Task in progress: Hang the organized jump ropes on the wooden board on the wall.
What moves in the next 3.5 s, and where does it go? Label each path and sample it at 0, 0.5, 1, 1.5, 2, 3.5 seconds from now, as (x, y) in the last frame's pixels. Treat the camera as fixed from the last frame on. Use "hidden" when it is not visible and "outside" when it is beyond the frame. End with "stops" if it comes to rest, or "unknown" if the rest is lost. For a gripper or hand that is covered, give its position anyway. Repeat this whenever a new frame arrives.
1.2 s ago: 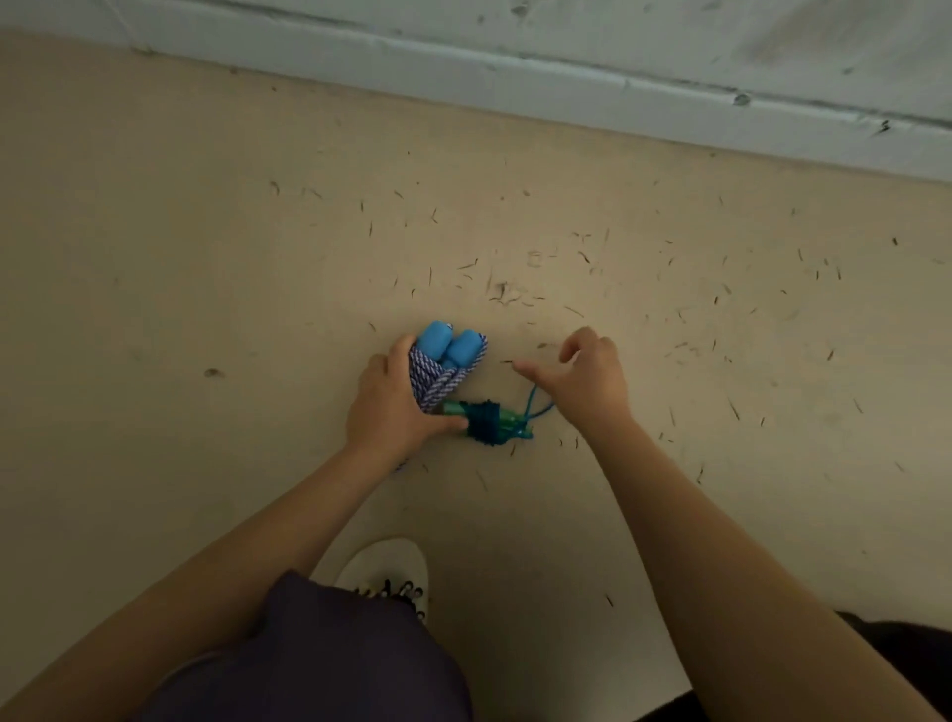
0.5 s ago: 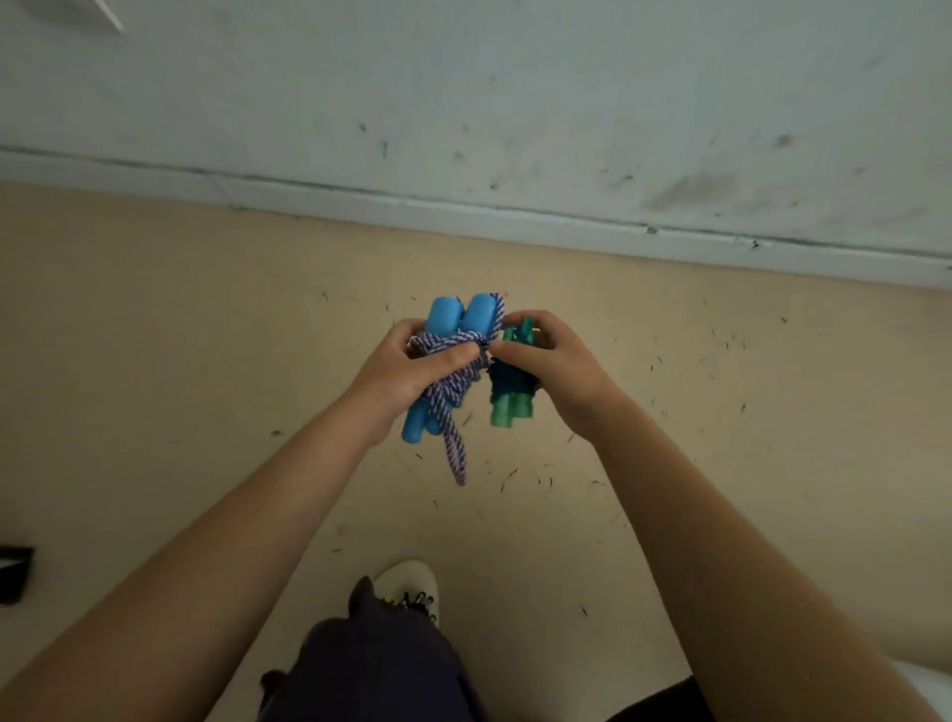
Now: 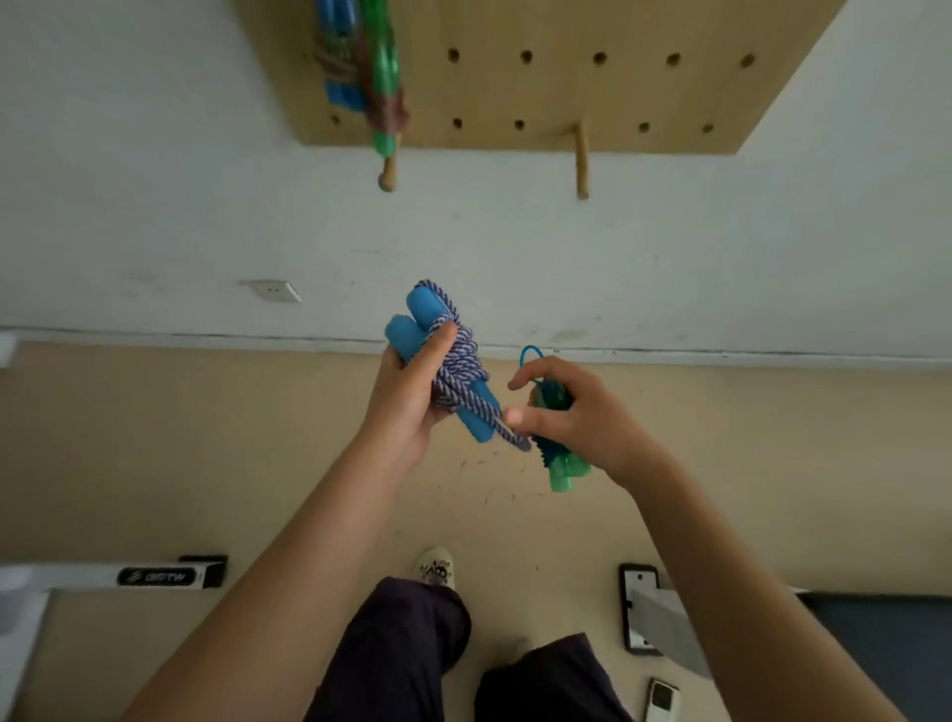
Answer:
blue-handled jump rope with striped cord: (449, 362) hidden (343, 364) (399, 66) outside outside
green-handled jump rope with teal cord: (558, 436) hidden (630, 169) outside outside outside

